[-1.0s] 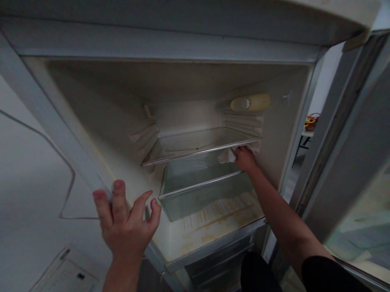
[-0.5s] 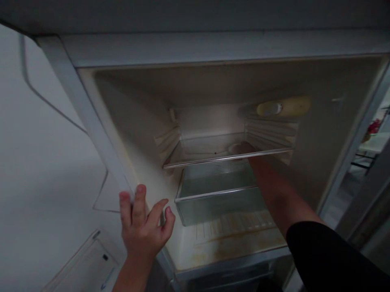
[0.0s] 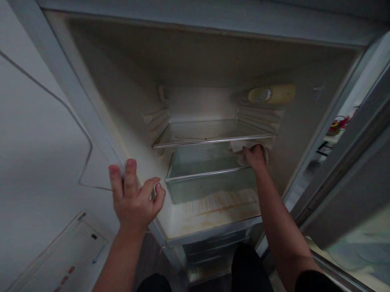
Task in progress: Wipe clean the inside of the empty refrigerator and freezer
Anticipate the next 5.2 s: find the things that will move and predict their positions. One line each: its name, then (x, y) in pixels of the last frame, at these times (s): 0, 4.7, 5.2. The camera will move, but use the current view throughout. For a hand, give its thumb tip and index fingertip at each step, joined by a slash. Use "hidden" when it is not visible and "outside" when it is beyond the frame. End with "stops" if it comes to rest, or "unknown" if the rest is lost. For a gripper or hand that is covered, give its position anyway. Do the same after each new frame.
white cleaning cloth: (245, 151) (183, 160) (186, 166)
left hand: (159, 186)/(163, 179) (160, 187)/(134, 171) (157, 191)/(134, 178)
right hand: (244, 148)/(250, 145) (164, 171)/(165, 163) unknown

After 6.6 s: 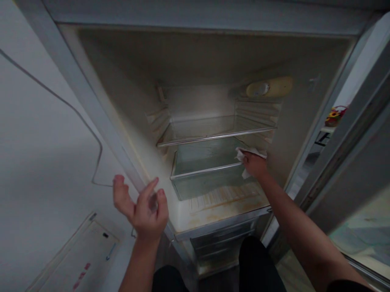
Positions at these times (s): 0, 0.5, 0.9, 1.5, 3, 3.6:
white cleaning cloth: (249, 157) (250, 157) (242, 162) (175, 185) (262, 194) (225, 202)
right hand: (245, 158)/(242, 151) (245, 158)/(242, 151) (236, 165)/(230, 157) (165, 197)/(161, 181) (244, 197)/(247, 190) (207, 216)/(206, 210)

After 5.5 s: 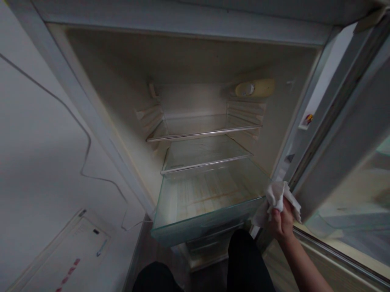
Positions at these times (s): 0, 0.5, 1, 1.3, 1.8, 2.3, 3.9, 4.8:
white cleaning cloth: (278, 200) (277, 200) (278, 199) (278, 199) (270, 189) (188, 203) (185, 202) (180, 205)
right hand: (272, 210)/(271, 194) (272, 210)/(269, 196) (272, 210)/(270, 196) (272, 211)/(270, 195) (264, 186)/(262, 192) (198, 204)/(190, 200) (187, 213)/(180, 193) unknown

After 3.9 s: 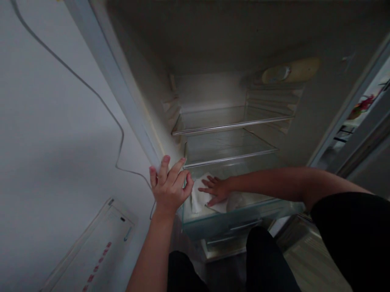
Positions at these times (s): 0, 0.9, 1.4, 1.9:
white cleaning cloth: (206, 197) (200, 200) (197, 201) (218, 208)

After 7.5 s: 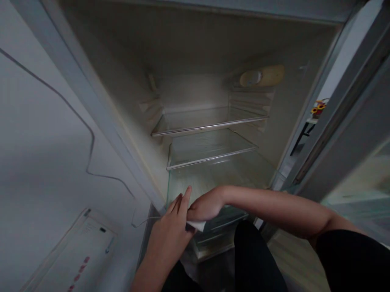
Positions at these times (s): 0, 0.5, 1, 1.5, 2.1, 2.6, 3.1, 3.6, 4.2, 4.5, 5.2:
white cleaning cloth: (196, 223) (281, 184) (259, 169) (244, 159) (180, 172) (241, 167) (251, 164) (247, 227) (259, 258) (255, 255) (312, 288)
translucent green crisper drawer: (221, 193) (221, 195) (222, 186) (215, 163) stops
refrigerator door with clear racks: (356, 166) (356, 166) (356, 166) (356, 166) (356, 166) (356, 166) (356, 166) (356, 166) (356, 166) outside outside
left hand: (191, 221)/(191, 188) (196, 220)/(193, 196) (219, 216)/(226, 202) (217, 185)/(211, 173) (195, 218)/(196, 212) (190, 235)/(195, 216) (197, 233)/(196, 215) (242, 245)/(238, 223) (251, 245)/(250, 245) (258, 252)/(256, 251) (319, 287)/(307, 273)
right hand: (184, 223)/(197, 230) (281, 190)/(284, 195) unknown

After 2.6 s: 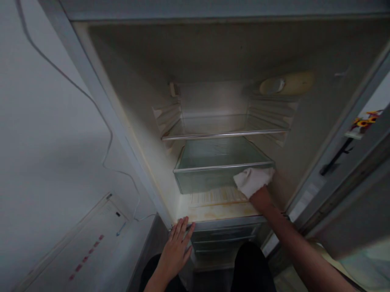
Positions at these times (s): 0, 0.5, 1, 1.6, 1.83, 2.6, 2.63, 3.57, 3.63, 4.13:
white cleaning cloth: (252, 180) (265, 179) (248, 252) outside (252, 290) outside outside outside outside outside
refrigerator door with clear racks: (363, 219) (363, 219) (363, 219) (363, 219) outside outside outside outside outside hidden
left hand: (186, 241)/(195, 224) (194, 242)/(194, 223) (238, 273)/(237, 244) (249, 276)/(249, 275) (256, 289)/(255, 284) outside outside outside outside outside
right hand: (247, 190)/(243, 185) (258, 190)/(253, 184) (244, 272)/(238, 248) outside/(367, 290) outside outside/(389, 283) outside/(389, 283) outside/(387, 280) outside/(389, 280) outside

